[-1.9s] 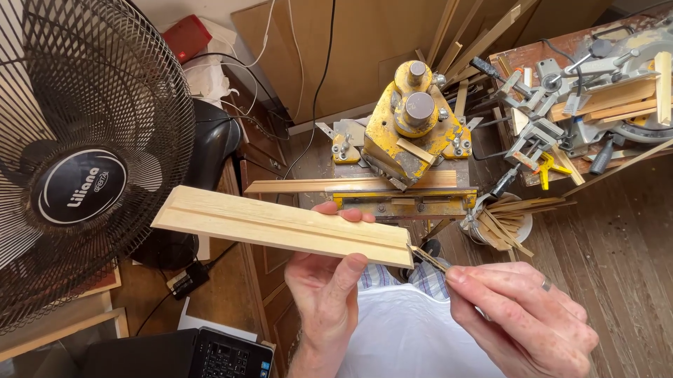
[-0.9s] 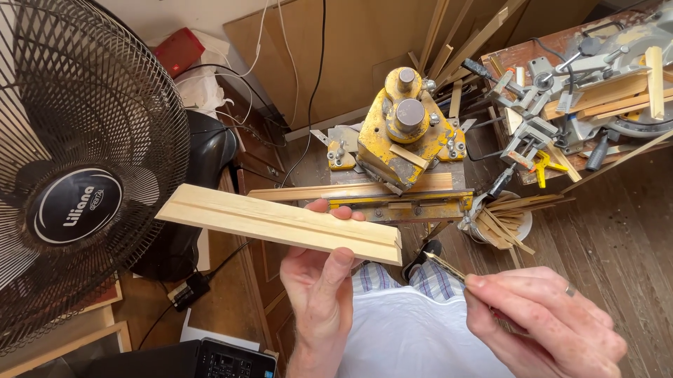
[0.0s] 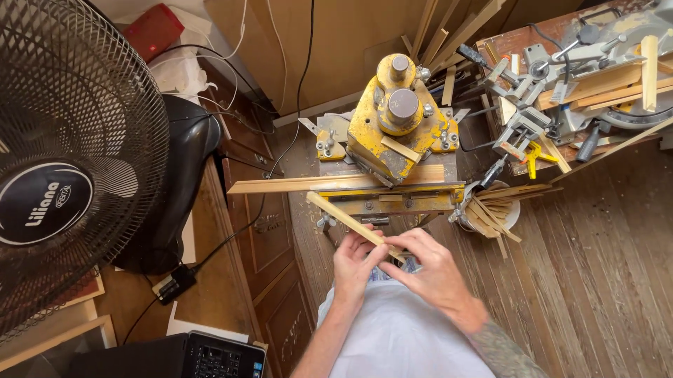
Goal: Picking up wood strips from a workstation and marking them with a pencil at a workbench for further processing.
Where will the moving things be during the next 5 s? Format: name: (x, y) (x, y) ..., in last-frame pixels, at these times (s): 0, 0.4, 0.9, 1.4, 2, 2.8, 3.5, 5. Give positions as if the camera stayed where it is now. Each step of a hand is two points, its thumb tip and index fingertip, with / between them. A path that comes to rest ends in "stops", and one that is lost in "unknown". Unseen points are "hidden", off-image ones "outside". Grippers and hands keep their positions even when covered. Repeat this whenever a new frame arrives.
pale wood strip: (354, 227) (356, 232) (339, 236) (352, 227) (366, 217) (354, 214) (346, 216) (348, 173)
mitered pale wood strip: (355, 224) (358, 230) (371, 205) (379, 206) stops
small wood block: (401, 149) (401, 149) (401, 149) (401, 149) (401, 149) (398, 147) (377, 221) hidden
left hand: (386, 247)/(373, 226) (373, 243)/(368, 230) (357, 243)/(355, 234) (369, 236)/(366, 225) (381, 228)/(378, 215) (374, 225)/(369, 206) (380, 231)/(376, 205) (339, 178)/(342, 171)
right hand: (382, 265)/(386, 241) (383, 250)/(379, 245) (405, 210)/(404, 209) (422, 220)/(411, 212) (432, 202)/(426, 199) (406, 165)/(404, 157) (399, 235)/(390, 225) (479, 158)/(458, 158)

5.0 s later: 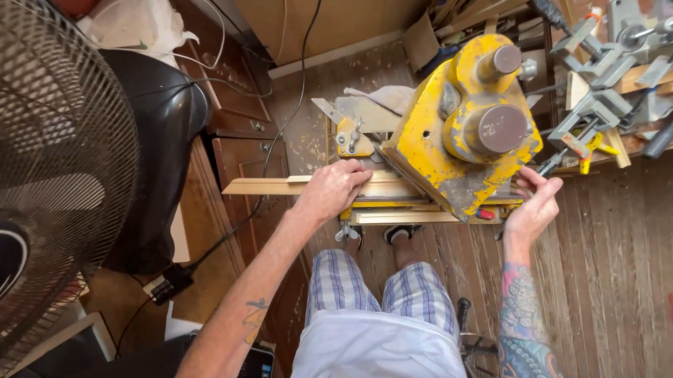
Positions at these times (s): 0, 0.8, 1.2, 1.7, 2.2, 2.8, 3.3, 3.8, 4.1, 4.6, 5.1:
right hand: (558, 182)/(521, 170) (553, 171)/(516, 172) (553, 173)/(515, 172) (553, 173)/(518, 174) (551, 173)/(512, 173) stops

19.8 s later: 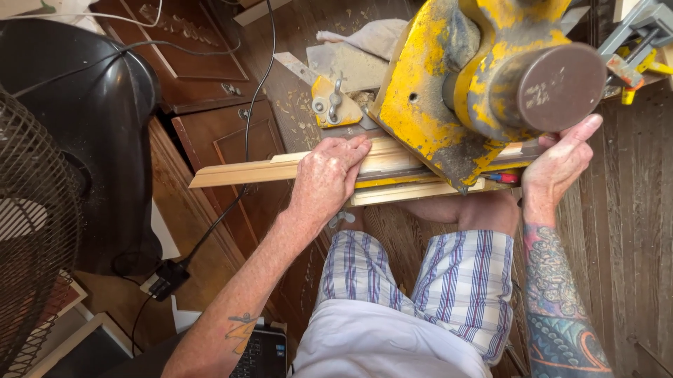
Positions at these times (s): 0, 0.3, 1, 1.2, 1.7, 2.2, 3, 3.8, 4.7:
pale wood strip: (376, 146) (376, 146) (375, 146) (376, 147) (363, 146) (307, 140) outside outside outside
mitered pale wood strip: (417, 190) (417, 190) (417, 190) (417, 190) (417, 190) (417, 190) (405, 231) outside outside
left hand: (359, 156)/(370, 143) (361, 158)/(369, 145) (366, 157)/(368, 142) (367, 156)/(368, 143) (354, 159)/(358, 143) (330, 153)/(342, 147) outside outside outside
right hand: (597, 123)/(541, 127) (592, 125)/(542, 126) (599, 122)/(535, 124) (600, 124)/(535, 124) (599, 125)/(537, 125) (594, 122)/(554, 125) (443, 244)/(448, 226) (652, 337)/outside outside

